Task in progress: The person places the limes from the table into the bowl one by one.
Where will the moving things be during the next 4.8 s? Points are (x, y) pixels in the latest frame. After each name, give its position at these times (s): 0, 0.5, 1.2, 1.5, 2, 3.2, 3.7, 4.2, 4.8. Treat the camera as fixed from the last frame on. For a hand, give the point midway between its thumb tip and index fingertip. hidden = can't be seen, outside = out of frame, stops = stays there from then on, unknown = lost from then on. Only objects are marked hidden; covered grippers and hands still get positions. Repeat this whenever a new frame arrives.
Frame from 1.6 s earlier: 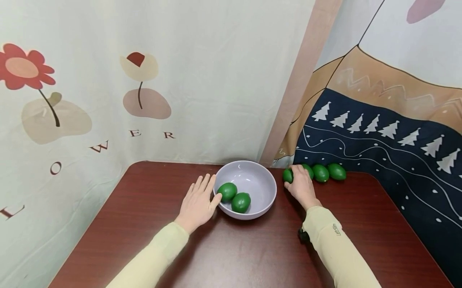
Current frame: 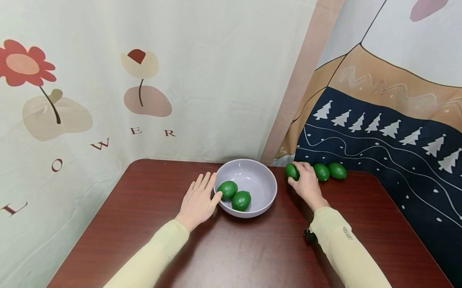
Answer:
green lime: (292, 172) (289, 167) (280, 164) (278, 163) (273, 162) (260, 165) (255, 168) (252, 170) (247, 174)
right hand: (285, 170) (281, 166) (272, 162) (269, 161) (264, 160) (251, 164) (247, 167) (243, 169) (238, 173)

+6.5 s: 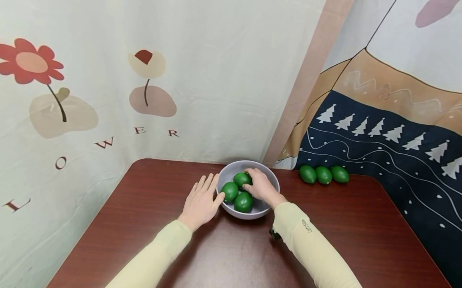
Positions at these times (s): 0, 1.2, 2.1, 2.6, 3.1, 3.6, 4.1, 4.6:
right hand: (237, 179) (241, 178) (257, 171) (270, 167) (284, 167) (291, 168) (296, 168) (299, 169)

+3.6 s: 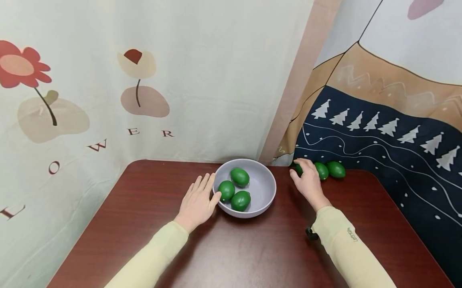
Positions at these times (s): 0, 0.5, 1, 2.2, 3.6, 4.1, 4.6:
green lime: (299, 170) (299, 170) (302, 169) (301, 170) (299, 177) stops
right hand: (287, 165) (292, 165) (295, 166) (296, 170) (294, 176) stops

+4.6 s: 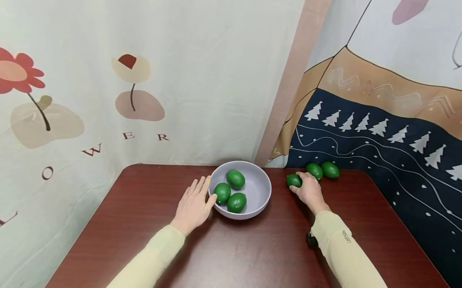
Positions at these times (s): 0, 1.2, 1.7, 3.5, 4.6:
green lime: (294, 181) (294, 181) (290, 176) (273, 173) (260, 174)
right hand: (289, 180) (288, 179) (284, 174) (265, 171) (252, 173)

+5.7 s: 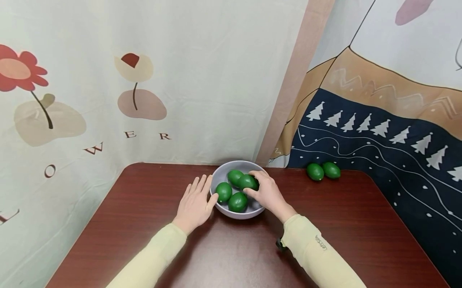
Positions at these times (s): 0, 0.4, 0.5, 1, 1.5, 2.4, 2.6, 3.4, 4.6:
green lime: (248, 183) (247, 184) (247, 185) (245, 187) (243, 188) (243, 192) stops
right hand: (240, 182) (238, 183) (238, 183) (237, 186) (236, 187) (237, 190) (239, 189) (251, 181) (266, 176)

